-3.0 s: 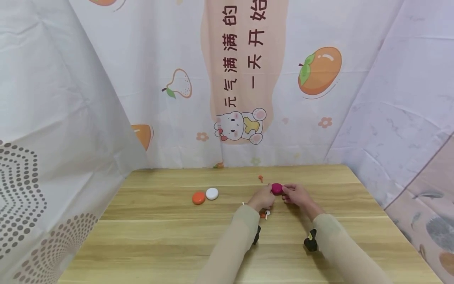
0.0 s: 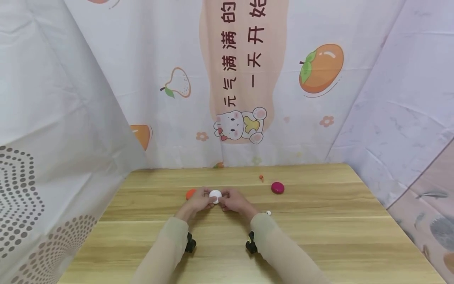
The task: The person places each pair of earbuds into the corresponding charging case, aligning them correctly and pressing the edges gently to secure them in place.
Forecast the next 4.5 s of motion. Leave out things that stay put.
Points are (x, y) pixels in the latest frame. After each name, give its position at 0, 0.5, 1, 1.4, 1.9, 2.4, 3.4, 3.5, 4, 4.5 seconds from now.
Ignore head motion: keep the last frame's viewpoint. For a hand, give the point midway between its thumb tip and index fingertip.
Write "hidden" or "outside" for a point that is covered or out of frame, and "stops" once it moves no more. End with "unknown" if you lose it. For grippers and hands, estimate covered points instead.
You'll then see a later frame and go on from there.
white round charging case: (215, 196) (216, 198) (216, 199) (218, 200) (235, 200) (243, 201) stops
left hand: (213, 197) (215, 201) (214, 202) (217, 202) (236, 208) (245, 209) (243, 211) stops
right hand: (215, 199) (216, 199) (216, 200) (219, 202) (232, 199) (241, 198) (250, 198) (253, 199) (266, 213) (265, 218)

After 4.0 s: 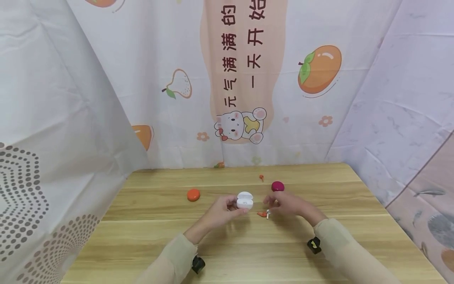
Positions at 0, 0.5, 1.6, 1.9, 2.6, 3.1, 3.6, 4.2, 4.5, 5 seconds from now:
white earbud: (268, 213) (269, 212) (270, 208) (271, 209) (272, 208) (272, 205) (271, 202) (261, 203) (260, 208) (258, 206)
right hand: (266, 211) (265, 216) (267, 213) (267, 213) (268, 213) (269, 211) (267, 207) (260, 203) (259, 210) (258, 209)

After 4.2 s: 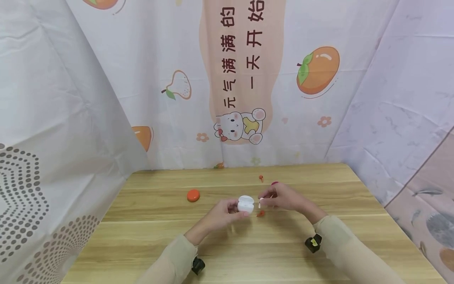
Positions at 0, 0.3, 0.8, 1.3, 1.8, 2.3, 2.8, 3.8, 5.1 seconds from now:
white earbud: (260, 203) (259, 208) (257, 206) (254, 199) (252, 199) (250, 200) (250, 201) (249, 201) (243, 202)
right hand: (259, 203) (258, 210) (257, 209) (254, 202) (251, 203) (250, 203) (249, 204) (249, 204) (248, 195)

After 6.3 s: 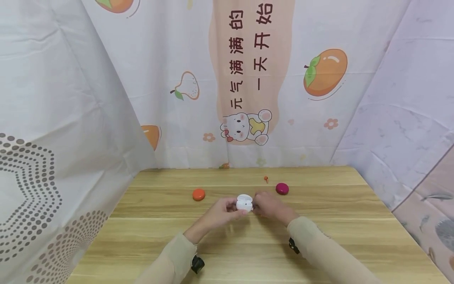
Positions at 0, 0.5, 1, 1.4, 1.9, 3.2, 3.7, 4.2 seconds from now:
white earbud: hidden hidden hidden hidden hidden (255, 187) (250, 191) (248, 197)
right hand: (253, 213) (250, 209) (251, 208) (251, 208) (252, 209) (253, 189) (247, 191) (246, 201)

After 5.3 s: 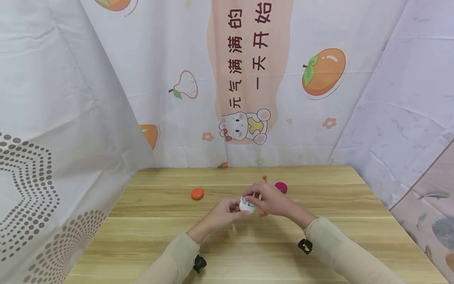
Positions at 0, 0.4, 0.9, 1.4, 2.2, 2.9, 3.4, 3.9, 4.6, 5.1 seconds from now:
white round charging case: (246, 205) (246, 205) (246, 205) (247, 205) (247, 205) (247, 205) (248, 205) (251, 206) (278, 204) (290, 202)
left hand: (247, 213) (247, 214) (248, 214) (248, 215) (248, 215) (248, 215) (249, 215) (252, 216) (275, 204) (287, 203)
right hand: (243, 202) (243, 202) (243, 202) (249, 195) (249, 203) (248, 203) (248, 209) (251, 210) (278, 203) (290, 201)

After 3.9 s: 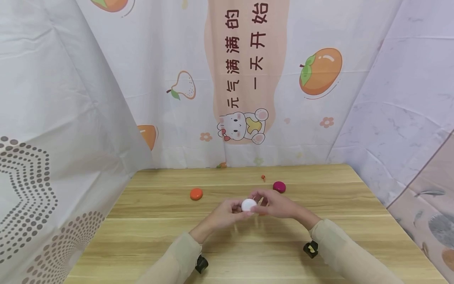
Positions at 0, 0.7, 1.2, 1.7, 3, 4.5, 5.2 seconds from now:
white round charging case: (249, 205) (276, 203) (288, 201) (288, 202) stops
left hand: (251, 215) (273, 204) (285, 203) (286, 205) (257, 200) (201, 196) (203, 200)
right hand: (249, 209) (277, 202) (289, 200) (290, 200) (285, 191) (206, 196) (204, 198)

